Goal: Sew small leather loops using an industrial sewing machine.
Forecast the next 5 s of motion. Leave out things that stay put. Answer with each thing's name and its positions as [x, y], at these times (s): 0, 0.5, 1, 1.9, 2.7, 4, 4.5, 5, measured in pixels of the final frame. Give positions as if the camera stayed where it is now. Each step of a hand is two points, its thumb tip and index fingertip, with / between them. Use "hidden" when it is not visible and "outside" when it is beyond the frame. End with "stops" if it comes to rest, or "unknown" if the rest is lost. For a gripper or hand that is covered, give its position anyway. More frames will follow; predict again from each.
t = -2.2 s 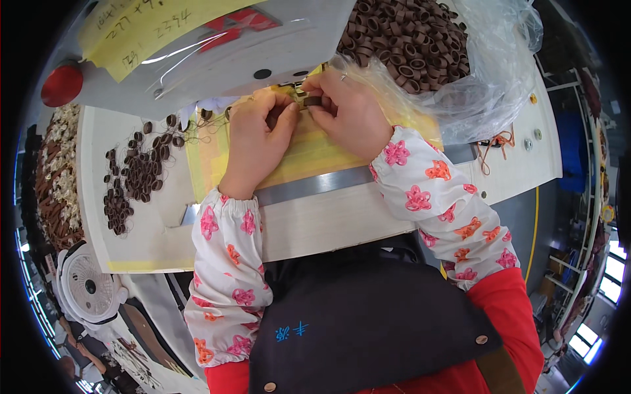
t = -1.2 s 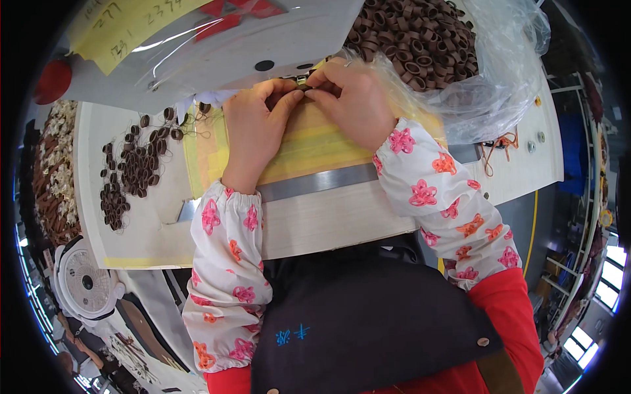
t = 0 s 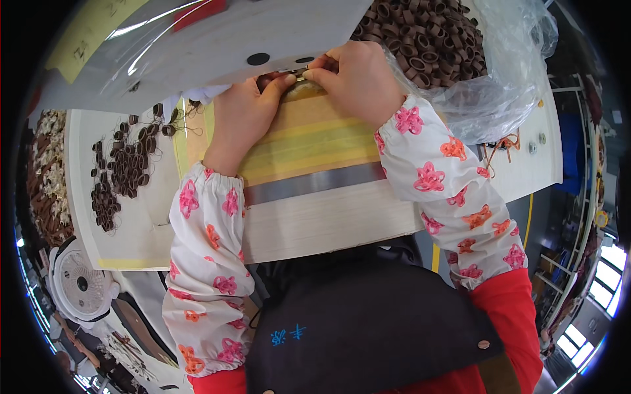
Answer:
brown leather loop: [299, 74] [298, 74] [299, 73] hidden hidden hidden [185, 160] [185, 160]
brown leather loop: hidden hidden hidden [296, 97] [298, 78] [320, 136] [318, 135] [302, 92]
left hand: [289, 78]/[280, 82] [287, 77]/[277, 82] [280, 78]/[272, 73] [288, 106]/[289, 97] [293, 86]/[284, 84] [240, 138]/[245, 126] [318, 144]/[315, 116] [280, 99]/[281, 93]
right hand: [318, 72]/[320, 70] [309, 72]/[316, 64] [311, 70]/[322, 63] [307, 106]/[315, 104] [310, 80]/[313, 73] [325, 145]/[321, 131] [332, 141]/[333, 132] [312, 90]/[312, 82]

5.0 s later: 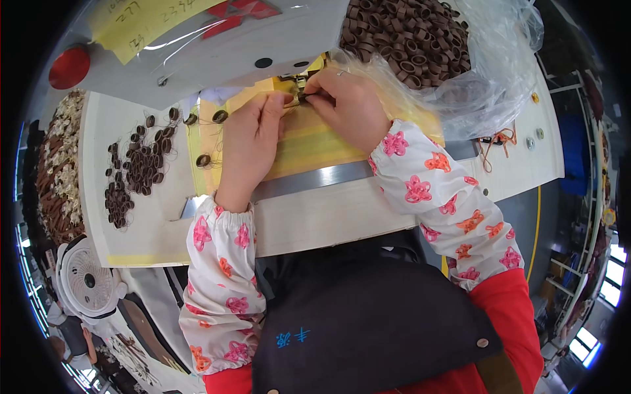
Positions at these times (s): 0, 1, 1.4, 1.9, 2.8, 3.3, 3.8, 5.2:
brown leather loop: [306, 98] [303, 86] [303, 85] [301, 85] [294, 93] [250, 100] [207, 111] [207, 111]
brown leather loop: hidden hidden hidden hidden hidden hidden [370, 37] [297, 106]
left hand: [286, 104]/[287, 99] [295, 88]/[281, 109] [301, 86]/[273, 116] [298, 85]/[275, 110] [275, 106]/[264, 117] [263, 110]/[257, 93] [289, 89]/[276, 92] [304, 112]/[298, 108]
right hand: [315, 96]/[314, 89] [317, 83]/[322, 81] [316, 83]/[320, 80] [313, 83]/[319, 80] [339, 65]/[343, 59] [382, 40]/[372, 31] [379, 40]/[371, 30] [310, 116]/[309, 100]

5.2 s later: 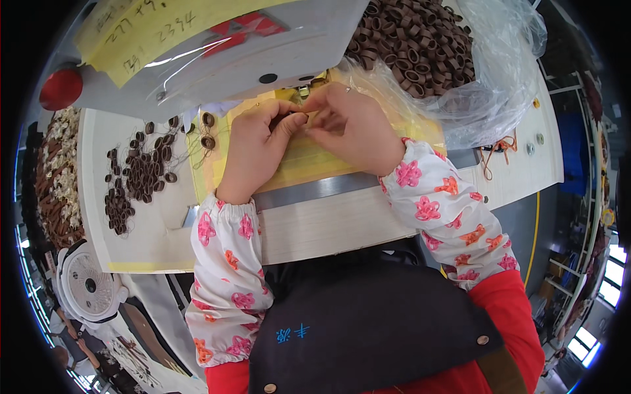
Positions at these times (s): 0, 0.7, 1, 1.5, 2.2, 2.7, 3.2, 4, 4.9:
brown leather loop: [299, 114] [310, 99] [303, 99] [305, 92] [304, 91] [299, 90] [300, 86] [213, 147] [213, 147]
left hand: [305, 121]/[299, 116] [301, 107]/[295, 107] [301, 105]/[293, 101] [299, 94]/[289, 94] [295, 93]/[287, 95] [291, 93]/[283, 94] [288, 95]/[281, 93] [296, 114]/[296, 104] [297, 95]/[287, 104]
right hand: [312, 125]/[310, 109] [314, 109]/[314, 92] [315, 101]/[316, 92] [315, 88]/[320, 85] [315, 88]/[321, 83] [314, 87]/[318, 81] [317, 87]/[323, 79] [313, 111]/[316, 108] [318, 91]/[322, 88]

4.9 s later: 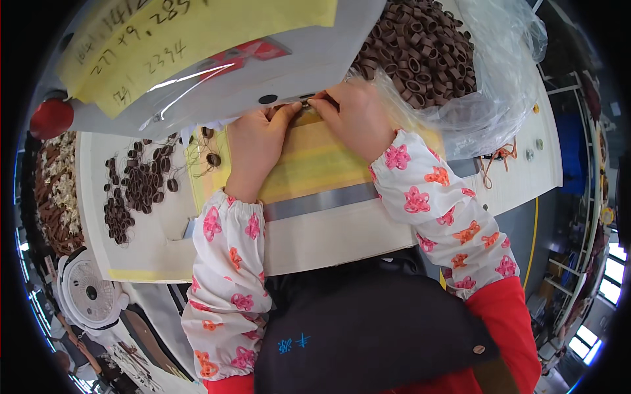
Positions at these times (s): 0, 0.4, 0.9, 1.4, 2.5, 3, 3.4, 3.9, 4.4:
brown leather loop: [305, 102] [305, 103] [306, 103] [299, 102] [228, 129] stops
brown leather loop: hidden hidden hidden hidden hidden [318, 102] [322, 112] [325, 114] [314, 117]
left hand: [296, 105]/[286, 114] [299, 102]/[284, 108] [301, 104]/[287, 103] [299, 105]/[281, 117] [196, 142]/[196, 134] [285, 114]/[275, 106] [293, 112]/[279, 111] [285, 121]/[288, 115] [302, 128]/[300, 119]
right hand: [318, 101]/[322, 98] [317, 101]/[324, 98] [319, 101]/[324, 97] [313, 102]/[320, 99] [359, 73]/[361, 60] [321, 107]/[316, 92] [321, 118]/[319, 104] [327, 119]/[315, 106] [317, 120]/[318, 104]

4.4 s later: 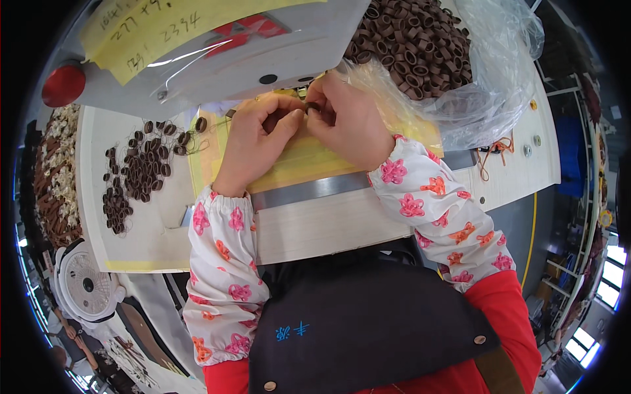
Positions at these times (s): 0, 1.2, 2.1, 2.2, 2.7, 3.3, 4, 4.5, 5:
brown leather loop: [312, 107] [287, 117] [301, 93] [301, 92] [302, 91] [302, 91] [300, 90] [208, 146] [208, 146]
left hand: [299, 118]/[298, 110] [304, 124]/[299, 118] [297, 98]/[287, 96] [296, 96]/[287, 96] [292, 93]/[286, 94] [289, 95]/[283, 96] [280, 98]/[279, 92] [292, 139]/[296, 129] [296, 115]/[297, 107]
right hand: [314, 110]/[315, 95] [308, 131]/[299, 112] [316, 91]/[318, 88] [316, 90]/[319, 89] [312, 89]/[318, 85] [312, 88]/[318, 84] [313, 90]/[321, 82] [306, 115]/[312, 108] [313, 118]/[315, 108]

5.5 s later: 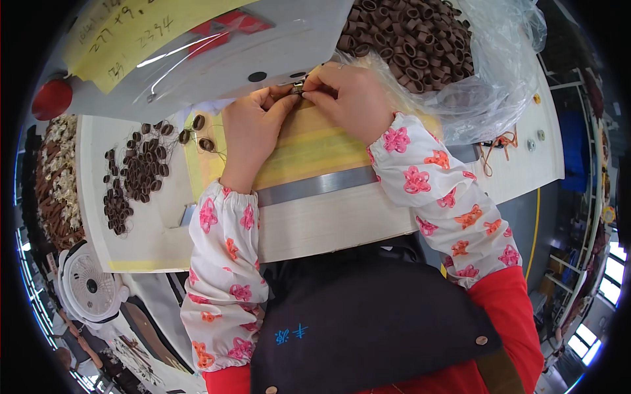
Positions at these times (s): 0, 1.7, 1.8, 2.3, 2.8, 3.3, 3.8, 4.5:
brown leather loop: [298, 92] [297, 88] [301, 86] [198, 123] stops
brown leather loop: hidden hidden hidden hidden hidden [316, 80] [311, 105] [285, 121]
left hand: [294, 99]/[287, 95] [289, 90]/[281, 97] [293, 89]/[284, 92] [251, 122]/[237, 141] [276, 104]/[267, 90] [285, 96]/[276, 95] [303, 109]/[295, 114] [302, 124]/[296, 121]
right hand: [310, 93]/[314, 88] [310, 84]/[315, 80] [312, 82]/[317, 78] [365, 45]/[366, 40] [387, 16]/[383, 8] [311, 94]/[312, 77] [306, 115]/[304, 100] [310, 129]/[296, 117]

